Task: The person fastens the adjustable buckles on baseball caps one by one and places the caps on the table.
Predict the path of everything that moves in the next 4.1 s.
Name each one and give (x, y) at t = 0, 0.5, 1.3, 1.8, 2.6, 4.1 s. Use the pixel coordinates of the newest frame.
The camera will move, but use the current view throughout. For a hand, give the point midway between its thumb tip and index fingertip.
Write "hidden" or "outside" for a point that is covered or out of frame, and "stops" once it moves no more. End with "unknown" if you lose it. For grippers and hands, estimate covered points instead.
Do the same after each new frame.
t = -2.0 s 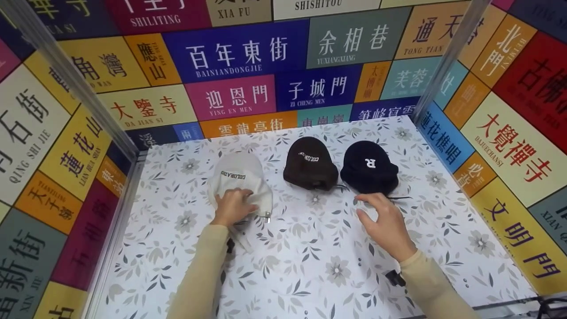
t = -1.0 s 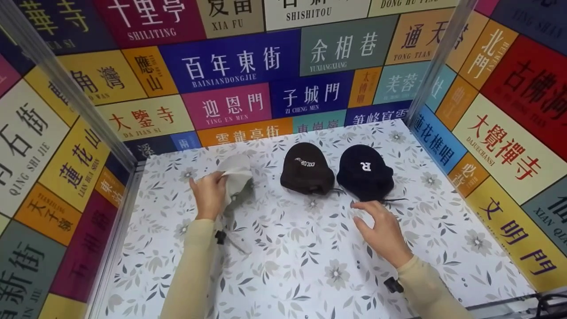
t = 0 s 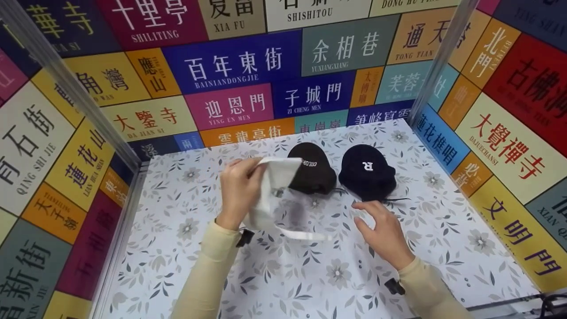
white baseball cap: (268, 192) (308, 215) (318, 219) (321, 220) (321, 217) (315, 195)
left hand: (271, 157) (315, 179) (326, 185) (328, 185) (326, 177) (356, 219)
right hand: (359, 208) (357, 213) (334, 226) (341, 217) (341, 196) (351, 185)

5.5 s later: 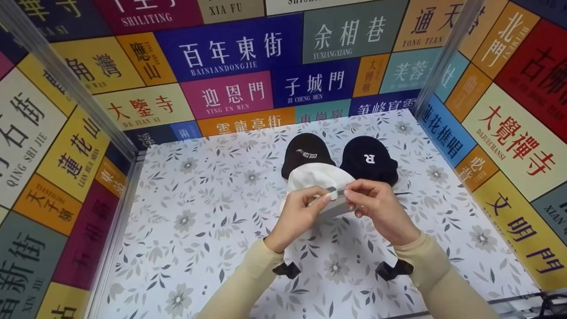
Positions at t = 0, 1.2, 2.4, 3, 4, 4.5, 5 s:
right hand: (349, 189) (344, 194) (345, 195) (350, 193) (339, 195) (343, 194) (352, 193)

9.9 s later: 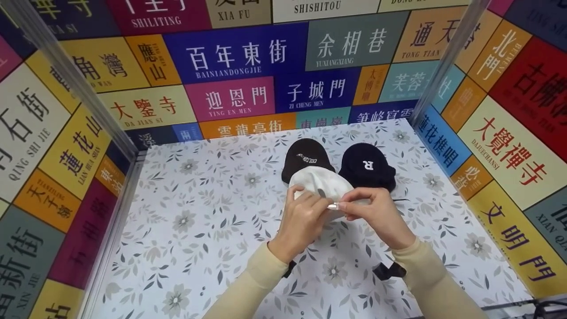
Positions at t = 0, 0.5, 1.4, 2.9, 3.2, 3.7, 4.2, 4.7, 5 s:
white baseball cap: (317, 190) (318, 190) (318, 195) (318, 205) (318, 210) (314, 211) (300, 188) (264, 156) (257, 156)
left hand: (339, 201) (337, 204) (336, 209) (319, 162) (327, 181) (326, 182) (308, 156) (271, 128) (261, 132)
right hand: (346, 200) (348, 202) (344, 202) (345, 211) (347, 213) (349, 217) (358, 202) (364, 202) (367, 204)

